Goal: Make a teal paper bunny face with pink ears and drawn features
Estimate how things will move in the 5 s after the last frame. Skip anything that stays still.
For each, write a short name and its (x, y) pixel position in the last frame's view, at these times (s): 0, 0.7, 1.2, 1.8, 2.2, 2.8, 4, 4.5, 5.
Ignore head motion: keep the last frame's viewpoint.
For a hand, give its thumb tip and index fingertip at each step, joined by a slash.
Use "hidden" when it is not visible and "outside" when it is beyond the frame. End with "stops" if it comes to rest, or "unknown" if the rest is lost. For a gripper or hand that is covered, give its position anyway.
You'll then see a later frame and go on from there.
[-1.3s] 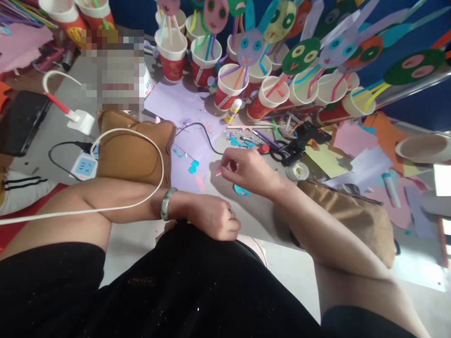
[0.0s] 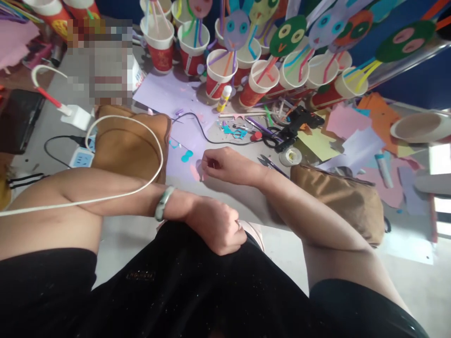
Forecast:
small pink paper piece: hidden hidden hidden hidden (261, 118) (244, 117) (245, 122) (249, 134) (252, 129)
small pink paper strip: (195, 173) (195, 175) hidden hidden hidden (259, 133) (253, 132) hidden hidden
left hand: (233, 228)/(219, 233) (240, 225)/(231, 226) (245, 236)/(235, 234) (282, 191)/(265, 185) (265, 125)/(255, 122) (249, 128)/(245, 127) (251, 129)/(243, 129) (257, 140)/(245, 144) (252, 126)/(248, 134)
right hand: (208, 169)/(205, 173) (197, 166)/(193, 168) (198, 168)/(195, 168) (247, 134)/(252, 138) (261, 120)/(263, 130) (266, 122)/(267, 130) (250, 134)/(255, 142) (254, 133)/(257, 138) (252, 130)/(257, 139)

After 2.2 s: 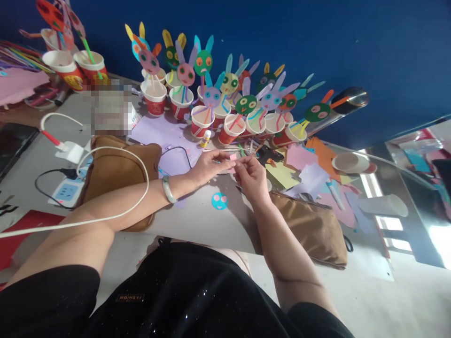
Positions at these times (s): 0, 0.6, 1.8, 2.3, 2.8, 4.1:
small pink paper piece: (233, 157) (221, 155) (222, 159) (225, 168) (228, 165) (225, 162)
left hand: (237, 162)/(230, 159) (226, 164)/(222, 163) (227, 164)/(221, 164) (233, 173)/(223, 176) (227, 162)/(225, 168) (229, 165)/(223, 172)
right hand: (233, 159)/(236, 165) (237, 160)/(239, 165) (226, 169)/(232, 174) (229, 168)/(233, 172) (227, 166)/(233, 172) (226, 166)/(226, 174)

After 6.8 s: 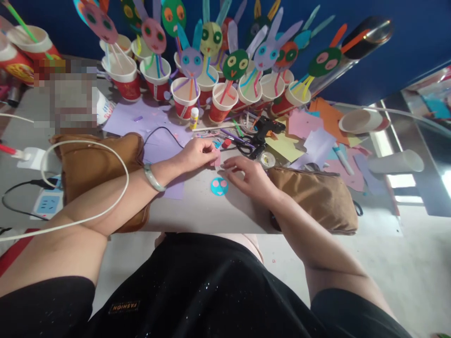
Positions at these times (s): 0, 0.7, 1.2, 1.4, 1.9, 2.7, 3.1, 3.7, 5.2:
left hand: (219, 155)/(212, 161) (222, 155)/(212, 162) (223, 157)/(216, 163) (217, 159)/(216, 160) (212, 159)/(212, 163) (210, 154)/(214, 155) (209, 163)/(220, 167) (202, 163)/(224, 163) (204, 165)/(224, 166)
right hand: (224, 171)/(222, 169) (223, 173)/(223, 168) (215, 161)/(220, 156) (215, 164)/(221, 156) (221, 162)/(221, 165) (228, 167)/(222, 167) (233, 171)/(220, 167) stops

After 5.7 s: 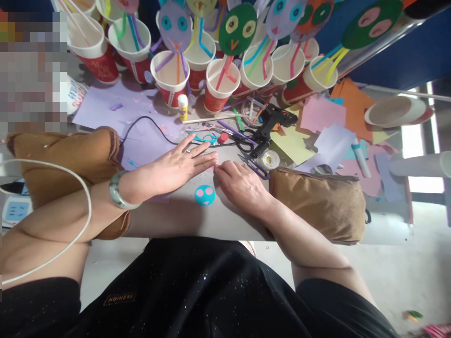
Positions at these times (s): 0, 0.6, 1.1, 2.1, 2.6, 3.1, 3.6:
left hand: (196, 167)/(219, 166) (195, 166)/(218, 165) (196, 167)/(218, 164) (201, 167)/(220, 163) (200, 159)/(217, 157) stops
right hand: (223, 176)/(217, 171) (227, 176)/(217, 170) (226, 175)/(219, 171) (231, 178)/(213, 171) (231, 179)/(212, 172) (231, 179)/(213, 172) (229, 183)/(211, 172)

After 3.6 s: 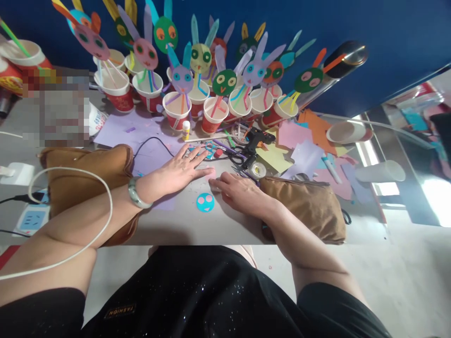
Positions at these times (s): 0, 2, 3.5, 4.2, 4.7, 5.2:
right hand: (226, 192)/(210, 183) (355, 120)/(339, 115) (248, 212)/(250, 221) (243, 209)/(246, 219) (326, 182)/(373, 173) (418, 203)/(359, 174)

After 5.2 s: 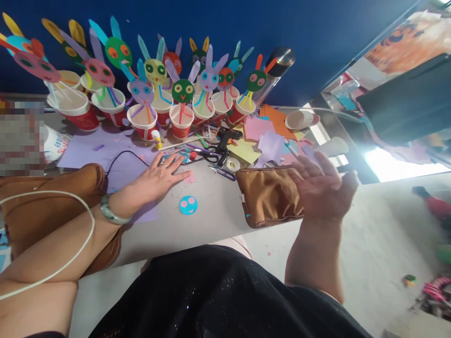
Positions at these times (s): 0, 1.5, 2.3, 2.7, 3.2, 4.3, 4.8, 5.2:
right hand: (350, 168)/(309, 154) (221, 179)/(223, 182) (223, 178)/(226, 180) (223, 178)/(226, 181) (222, 179)/(225, 181) (235, 172)/(238, 177) (218, 170)/(218, 167) (270, 110)/(266, 99)

